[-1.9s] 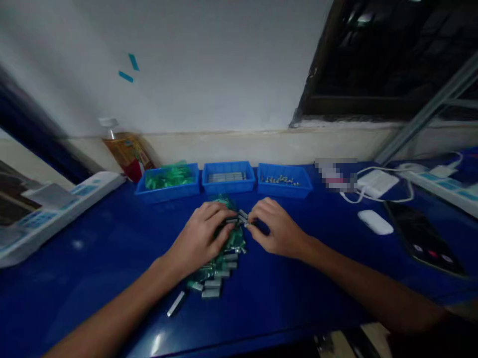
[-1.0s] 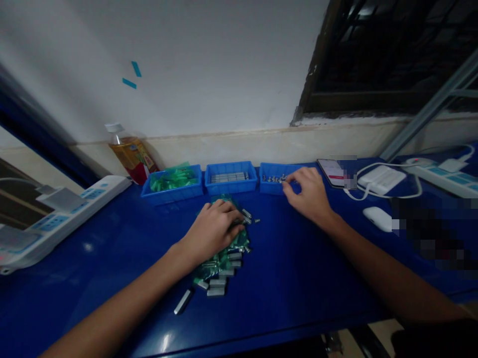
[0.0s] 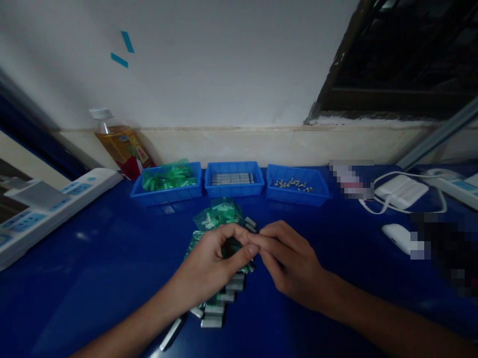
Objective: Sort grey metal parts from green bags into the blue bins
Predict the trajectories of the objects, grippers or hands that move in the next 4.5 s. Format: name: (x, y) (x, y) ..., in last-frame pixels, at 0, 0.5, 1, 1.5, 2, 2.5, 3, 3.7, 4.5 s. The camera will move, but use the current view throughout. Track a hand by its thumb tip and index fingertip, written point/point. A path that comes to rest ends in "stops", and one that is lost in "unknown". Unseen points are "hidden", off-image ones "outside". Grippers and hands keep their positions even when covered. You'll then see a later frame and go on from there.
small silver screw: (249, 239) (255, 243) (259, 239) (303, 189) hidden hidden hidden hidden hidden
small silver screw: hidden hidden hidden hidden (247, 252) (258, 250) (297, 187) hidden hidden
small silver screw: hidden hidden hidden (250, 270) (250, 270) (250, 270) (253, 258) (256, 243) (284, 199)
left hand: (258, 244)/(255, 250) (250, 243)/(254, 242) (256, 241)/(252, 251) (243, 272)/(240, 269) (245, 258)/(244, 260) (255, 246)/(257, 247) (255, 277)/(253, 276) (247, 263)/(253, 264) (246, 257)/(248, 251)
right hand: (264, 247)/(246, 238) (259, 250)/(255, 247) (263, 241)/(262, 244) (307, 188)/(303, 191) (293, 203)/(289, 203) (264, 253)/(260, 252) (300, 188)/(300, 191) (263, 246)/(259, 249) (288, 199)/(287, 200)

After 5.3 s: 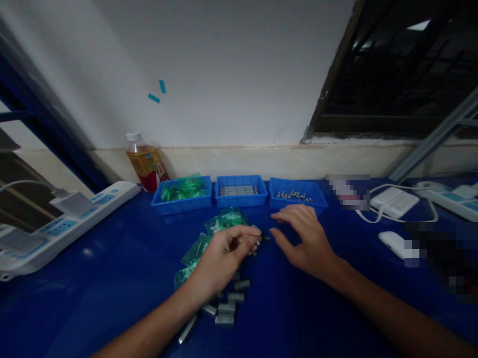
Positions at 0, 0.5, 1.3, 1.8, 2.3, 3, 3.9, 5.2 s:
small silver screw: (258, 242) (261, 236) (295, 195) hidden hidden hidden hidden hidden
small silver screw: hidden hidden hidden (259, 240) (294, 197) hidden hidden hidden
small silver screw: (267, 238) (267, 238) (267, 238) hidden hidden (263, 237) (296, 194) hidden
left hand: (259, 237)/(262, 237) (263, 235)/(257, 245) (248, 254)/(259, 254) (258, 234)/(252, 224) (264, 244)/(263, 238) (262, 239)/(259, 239) (253, 246)/(254, 242) (263, 246)/(268, 241)
right hand: (275, 228)/(272, 220) (270, 243)/(261, 241) (297, 197)/(298, 198) (264, 242)/(259, 241) (298, 200)/(299, 202) (270, 238)/(262, 233) (298, 195)/(299, 198) (275, 240)/(272, 245)

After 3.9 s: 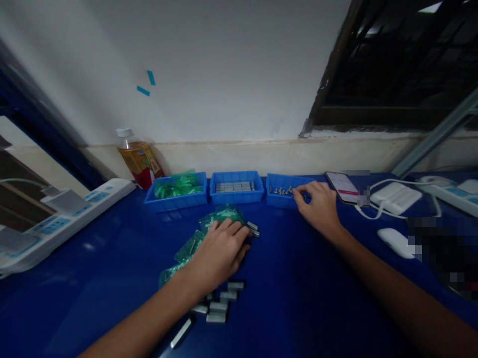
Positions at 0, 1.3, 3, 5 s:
grey metal bar: hidden (259, 241) (223, 184) hidden
left hand: (247, 245)/(249, 241) (256, 246)/(261, 240) (218, 227)/(216, 218) unknown
right hand: (295, 192)/(296, 196) (268, 239)/(265, 244) (223, 185)/(225, 177) (254, 228)/(246, 223)

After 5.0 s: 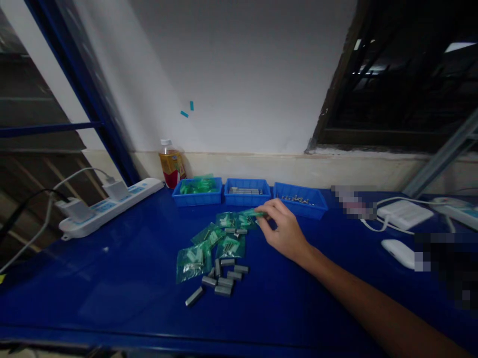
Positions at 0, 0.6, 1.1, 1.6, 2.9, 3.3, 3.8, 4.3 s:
green plastic bag: (250, 217) (248, 214) (248, 221) (244, 224) (247, 220) stops
right hand: (260, 218)/(254, 214) (258, 214)/(252, 208) (263, 225)/(253, 225) (260, 236)/(246, 236) (264, 238)/(255, 218) (260, 238)/(253, 224) (257, 240)/(253, 231) (257, 232)/(259, 234)

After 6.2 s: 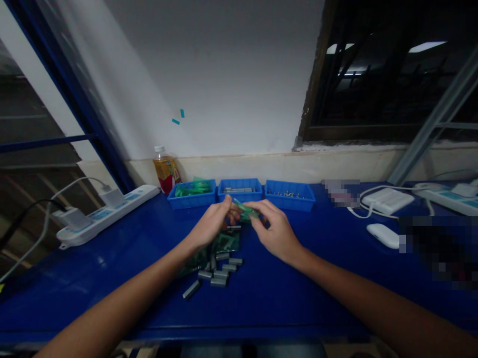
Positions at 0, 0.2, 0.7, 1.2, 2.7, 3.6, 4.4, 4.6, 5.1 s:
green plastic bag: (242, 208) (237, 209) (194, 167) (199, 178) (200, 182) (200, 184) (202, 187) stops
left hand: (238, 200)/(241, 218) (233, 199)/(231, 206) (193, 166)/(195, 164) (198, 173)/(201, 171) (199, 177)/(200, 174) (194, 184)/(196, 179) (209, 183)/(205, 175) (225, 212)/(228, 209) (238, 222)/(234, 215)
right hand: (253, 216)/(244, 210) (255, 224)/(237, 214) (247, 224)/(240, 213) (246, 227)/(239, 218) (242, 234)/(239, 229) (241, 236)/(238, 232) (239, 241)/(238, 236) (241, 236)/(240, 232) (241, 234)/(238, 224)

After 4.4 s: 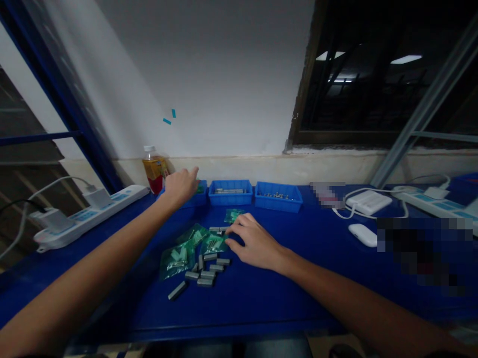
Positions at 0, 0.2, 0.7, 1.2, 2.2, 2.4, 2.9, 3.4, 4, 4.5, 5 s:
grey metal bar: (223, 229) (223, 229) (226, 227) (232, 221) (225, 189) hidden hidden hidden hidden hidden hidden
grey metal bar: (214, 229) (214, 229) hidden hidden hidden hidden (223, 215) (226, 210) (232, 189) hidden hidden
left hand: (200, 184)/(196, 176) (215, 213)/(218, 209) (226, 222)/(223, 216) (232, 226)/(233, 219) (224, 231)/(226, 225) (223, 227)/(226, 223) (218, 211)/(218, 210) (224, 214)/(226, 210) (222, 227)/(223, 224) (219, 221)/(219, 221) (228, 221)/(222, 219)
right hand: (226, 241)/(226, 237) (229, 236)/(229, 232) (229, 234)/(226, 225) (235, 221)/(236, 228) (228, 189)/(227, 187) (226, 186)/(226, 185) (228, 216)/(225, 211) (227, 213)/(227, 212) (236, 188)/(236, 187) (230, 185)/(229, 185) (227, 226)/(225, 226)

